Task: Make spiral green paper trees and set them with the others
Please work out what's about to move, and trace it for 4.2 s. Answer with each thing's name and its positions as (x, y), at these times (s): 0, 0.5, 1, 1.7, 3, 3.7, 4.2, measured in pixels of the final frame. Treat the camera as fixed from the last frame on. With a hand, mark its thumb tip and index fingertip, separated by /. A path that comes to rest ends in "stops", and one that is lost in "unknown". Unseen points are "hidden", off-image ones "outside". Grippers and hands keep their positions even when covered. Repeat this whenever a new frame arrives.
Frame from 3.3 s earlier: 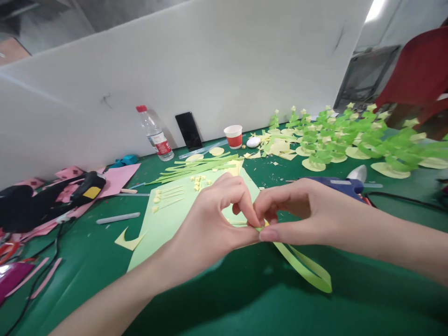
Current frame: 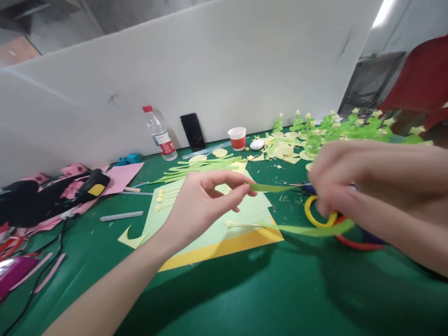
green paper strip: (329, 227) (281, 287) (293, 314) (302, 313) (335, 260) (324, 258) (306, 257)
left hand: (251, 190)/(259, 190) (272, 208)/(261, 212) (278, 220)/(275, 222) (274, 213)/(266, 226) (275, 235)/(295, 249) (273, 223)/(278, 232) (268, 223)/(263, 232)

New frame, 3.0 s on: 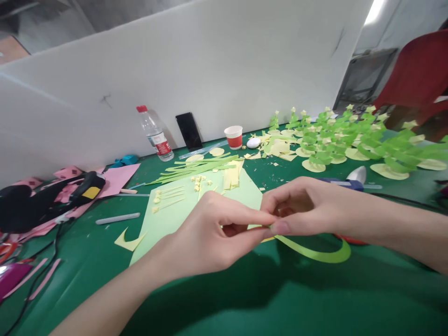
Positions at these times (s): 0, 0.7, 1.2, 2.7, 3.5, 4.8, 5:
green paper strip: (329, 257) (318, 255) (300, 254) (291, 267) (303, 263) (320, 247) (334, 247)
left hand: (270, 233)/(290, 247) (268, 222)/(273, 230) (263, 222)/(257, 230) (262, 213)/(262, 220) (264, 208)/(276, 213) (270, 224)/(276, 225) (269, 217)/(283, 228)
right hand: (265, 238)/(267, 241) (261, 234)/(265, 233) (267, 240)/(258, 235) (260, 223)/(254, 226) (266, 222)/(259, 217) (261, 232)/(261, 231) (264, 222)/(264, 225)

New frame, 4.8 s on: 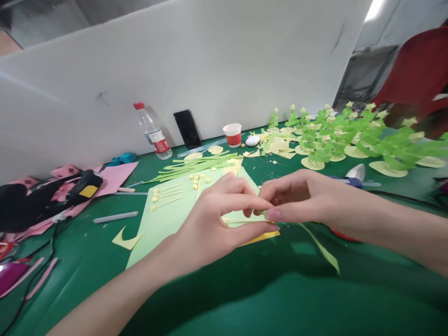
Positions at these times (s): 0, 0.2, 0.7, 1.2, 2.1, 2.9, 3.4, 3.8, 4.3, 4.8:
green paper strip: (318, 245) (333, 246) (303, 257) (323, 232) (309, 254) (314, 245) (261, 227) (260, 214) (261, 225) (297, 245)
left hand: (269, 222)/(275, 224) (267, 216)/(281, 227) (272, 226)/(252, 231) (261, 208)/(287, 209) (272, 224)/(276, 236) (275, 226)/(272, 239) (263, 235)/(249, 234) (269, 226)/(264, 228) (264, 228)/(257, 236) (269, 229)/(276, 238)
right hand: (260, 231)/(259, 230) (262, 221)/(262, 224) (256, 238)/(263, 238) (259, 204)/(261, 214) (259, 232)/(261, 234) (256, 235)/(265, 237) (261, 252)/(261, 241) (253, 228)/(259, 229) (260, 246)/(254, 239) (260, 234)/(262, 235)

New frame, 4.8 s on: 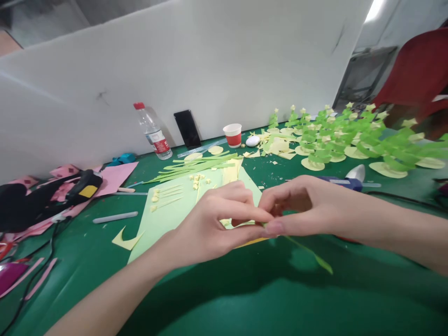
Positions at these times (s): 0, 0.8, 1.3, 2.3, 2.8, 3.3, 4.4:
green paper strip: (298, 245) (279, 241) (283, 231) (265, 232) (273, 226) (259, 218) (265, 233)
left hand: (269, 229)/(276, 238) (267, 227)/(272, 234) (270, 230)/(277, 230) (278, 240)/(264, 243) (271, 230)/(279, 235) (276, 230)/(256, 227) (268, 235)/(260, 259)
right hand: (260, 234)/(262, 235) (265, 239)/(261, 237) (259, 233)/(263, 232) (266, 244)/(275, 246) (260, 226)/(263, 240) (262, 209)/(267, 213) (269, 228)/(261, 238)

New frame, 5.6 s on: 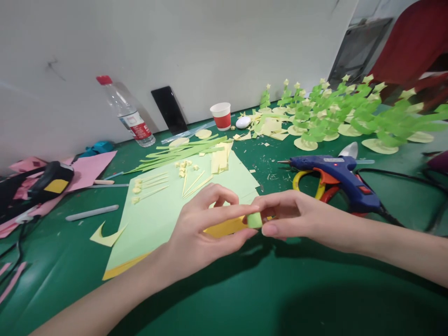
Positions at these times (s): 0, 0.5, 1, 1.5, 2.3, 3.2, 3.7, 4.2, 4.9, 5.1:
green paper strip: (254, 220) (255, 230) (254, 225) (247, 217) (251, 214) (248, 227) (250, 227) (242, 208) (239, 187) (242, 169)
left hand: (248, 223)/(262, 211) (251, 227)/(260, 227) (247, 224)/(257, 224) (256, 229)/(248, 215) (241, 224)/(261, 201) (237, 223)/(261, 213) (261, 219)/(270, 221) (241, 213)/(244, 212) (228, 199)/(235, 194) (208, 187)/(222, 186)
right hand: (251, 231)/(251, 233) (250, 248)/(250, 237) (252, 252)/(243, 235) (250, 234)/(244, 215) (258, 211)/(259, 216) (256, 219)/(256, 219) (259, 215)/(262, 220) (262, 213)/(271, 211) (267, 185)/(279, 192) (280, 163)/(298, 178)

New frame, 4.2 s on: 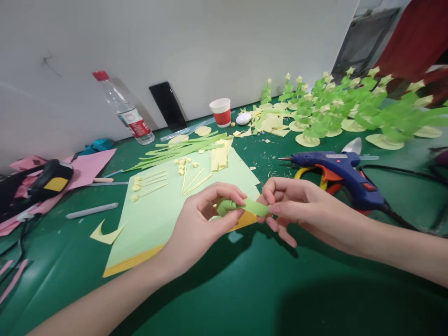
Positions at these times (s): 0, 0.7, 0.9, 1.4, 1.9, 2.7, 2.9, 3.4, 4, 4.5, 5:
green paper strip: (242, 206) (238, 185) (242, 166) (257, 214) (245, 222) (252, 183) (260, 169) (230, 218) (263, 228) (280, 164) (277, 187)
left hand: (240, 211)/(243, 211) (226, 197)/(234, 192) (207, 185)/(221, 184) (220, 184)/(242, 178) (248, 216)/(235, 227) (236, 208)/(219, 228) (235, 206)/(220, 229) (242, 215)/(226, 240) (253, 238)/(250, 253) (201, 175)/(191, 196) (240, 213)/(243, 219)
right hand: (262, 211)/(271, 210) (267, 183)/(280, 190) (281, 160)/(300, 175) (265, 200)/(269, 203) (264, 204)/(288, 216) (306, 138)/(304, 136) (331, 107)/(328, 102) (289, 171)/(260, 163) (269, 238)/(283, 239) (302, 147)/(330, 172) (276, 163)/(290, 188)

